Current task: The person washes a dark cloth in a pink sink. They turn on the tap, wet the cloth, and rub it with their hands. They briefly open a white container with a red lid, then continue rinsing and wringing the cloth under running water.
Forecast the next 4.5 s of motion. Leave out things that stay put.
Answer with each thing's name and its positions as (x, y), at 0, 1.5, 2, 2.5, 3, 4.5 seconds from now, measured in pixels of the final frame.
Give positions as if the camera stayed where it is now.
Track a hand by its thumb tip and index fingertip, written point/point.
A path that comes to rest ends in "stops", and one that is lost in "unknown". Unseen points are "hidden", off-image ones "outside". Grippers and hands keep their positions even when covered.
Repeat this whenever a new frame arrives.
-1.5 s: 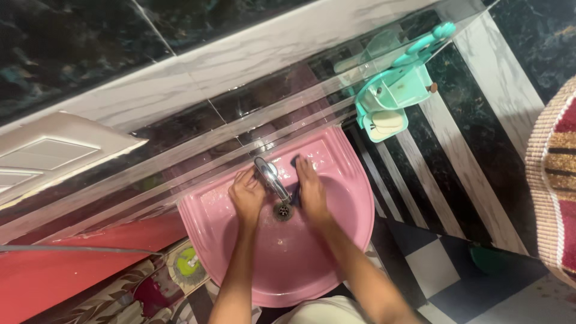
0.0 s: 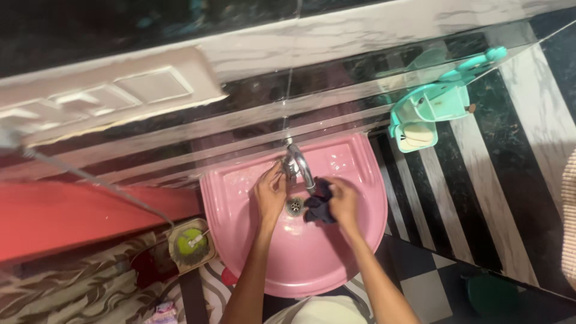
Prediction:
dark navy cloth with a red edge: (319, 202) (298, 196) (294, 201) (282, 194) (264, 190) (238, 199)
left hand: (283, 177)/(278, 162) (283, 196)/(281, 188) (274, 186)/(274, 181) (274, 183)/(278, 169) (232, 194)/(232, 187) (222, 190)/(221, 184)
right hand: (332, 187)/(329, 175) (300, 164)/(304, 157) (300, 180)/(298, 173) (286, 188)/(289, 176) (260, 176)/(268, 168) (230, 196)/(228, 186)

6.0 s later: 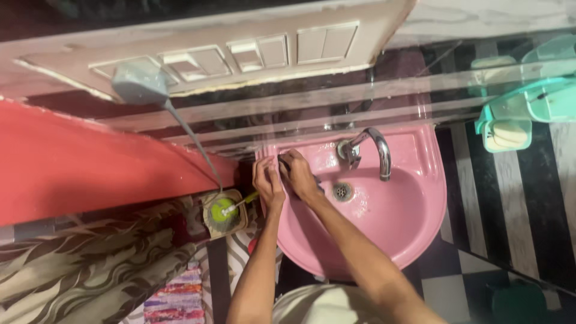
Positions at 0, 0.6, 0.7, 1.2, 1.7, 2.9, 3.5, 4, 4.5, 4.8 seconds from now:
dark navy cloth with a red edge: (295, 178) (293, 181) (296, 189) (298, 190) (308, 192) (310, 183) (321, 181) (321, 176) (322, 183) (325, 182)
left hand: (270, 166)/(272, 158) (271, 170)/(272, 160) (271, 169)/(273, 161) (274, 169)/(273, 161) (276, 168)/(276, 159) (281, 168)/(280, 160) (284, 169)/(283, 160) (282, 169)/(281, 159) (286, 167)/(286, 158) (287, 167)/(286, 158)
right hand: (281, 167)/(282, 161) (283, 164)/(281, 156) (284, 164)/(283, 157) (288, 176)/(285, 170) (313, 159)/(308, 149) (310, 160)/(309, 150) (308, 160)/(308, 156) (323, 157)/(323, 150) (325, 161)/(327, 153) (334, 160)/(338, 147)

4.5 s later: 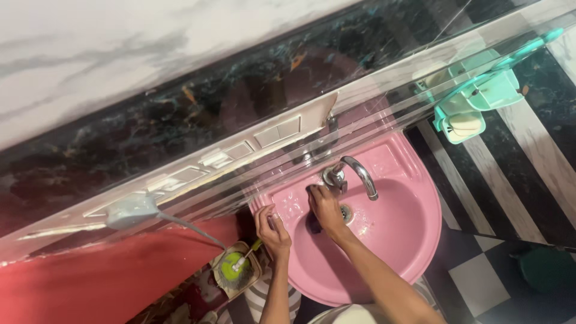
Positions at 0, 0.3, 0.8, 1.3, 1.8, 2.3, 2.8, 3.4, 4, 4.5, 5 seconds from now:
dark navy cloth with a red edge: (314, 216) (318, 214) (322, 212) (318, 211) (301, 211) (298, 229) (298, 236) (292, 241) (312, 223) (322, 230) (365, 244)
left hand: (274, 214)/(272, 204) (275, 213)/(273, 204) (274, 212)/(272, 204) (273, 212)/(270, 203) (272, 216)/(265, 204) (261, 222)/(258, 211) (255, 223)/(259, 210) (248, 220)/(257, 208) (306, 220)/(303, 213) (308, 222)/(306, 211) (351, 228)/(349, 217)
right hand: (311, 195)/(311, 186) (320, 190)/(319, 178) (326, 197)/(325, 183) (323, 196)/(320, 183) (289, 203)/(286, 197) (278, 224)/(277, 223) (277, 229)/(274, 221) (286, 239)/(286, 231) (323, 202)/(314, 197) (338, 224)/(335, 221) (384, 225)/(379, 217)

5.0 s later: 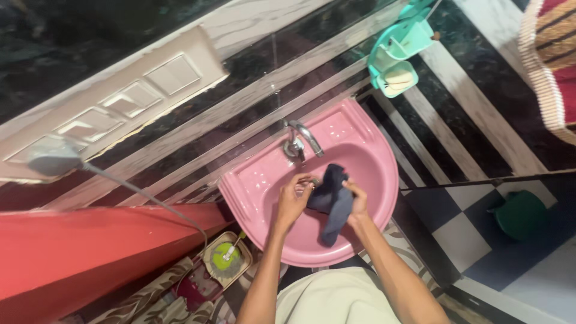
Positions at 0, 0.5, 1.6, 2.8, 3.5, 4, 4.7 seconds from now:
dark navy cloth with a red edge: (332, 200) (341, 162) (324, 154) (325, 151) (332, 148) (328, 150) (338, 147)
left hand: (312, 183)/(310, 174) (293, 160)/(291, 153) (267, 174)/(263, 173) (266, 174)/(261, 173) (265, 176)/(259, 175) (266, 167)/(264, 157) (294, 159)/(295, 152)
right hand: (347, 180)/(343, 173) (331, 137)/(340, 119) (332, 136)/(328, 125) (324, 138)/(316, 130) (305, 140)/(301, 133) (328, 127)/(324, 120) (314, 141)/(319, 151)

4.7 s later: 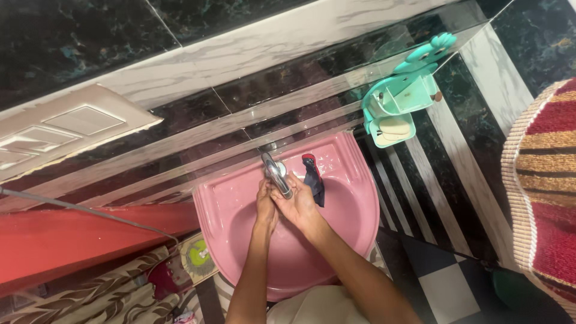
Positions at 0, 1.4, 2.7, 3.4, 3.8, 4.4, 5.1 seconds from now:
dark navy cloth with a red edge: (314, 183) (304, 187) (313, 180) (297, 181) (296, 186) (315, 177) (336, 190)
right hand: (292, 171)/(294, 184) (311, 171)/(319, 157) (327, 147)/(333, 142) (298, 151)/(301, 149) (298, 155)/(302, 149) (334, 152)/(338, 146) (334, 158)/(334, 147)

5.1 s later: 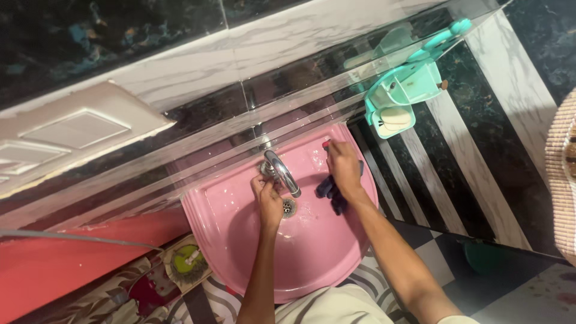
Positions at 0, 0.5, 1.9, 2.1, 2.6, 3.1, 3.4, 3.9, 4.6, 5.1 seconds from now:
dark navy cloth with a red edge: (335, 187) (326, 181) (332, 192) (334, 195) (328, 197) (336, 208) (336, 211) (350, 205) (320, 254) (333, 217)
left hand: (271, 190)/(276, 176) (271, 189)/(277, 178) (276, 189)/(283, 179) (275, 190)/(283, 179) (278, 197)/(271, 185) (325, 228)/(317, 211) (329, 232)/(325, 218) (333, 237)/(332, 230) (261, 203)/(262, 198) (282, 180)/(277, 176)
right hand: (330, 155)/(328, 143) (330, 154)/(324, 138) (348, 175)/(339, 160) (348, 178)/(343, 164) (349, 186)/(343, 175) (358, 192)/(357, 186) (357, 200)/(344, 196) (350, 187)/(347, 177) (308, 267)/(314, 258) (316, 208)/(315, 208)

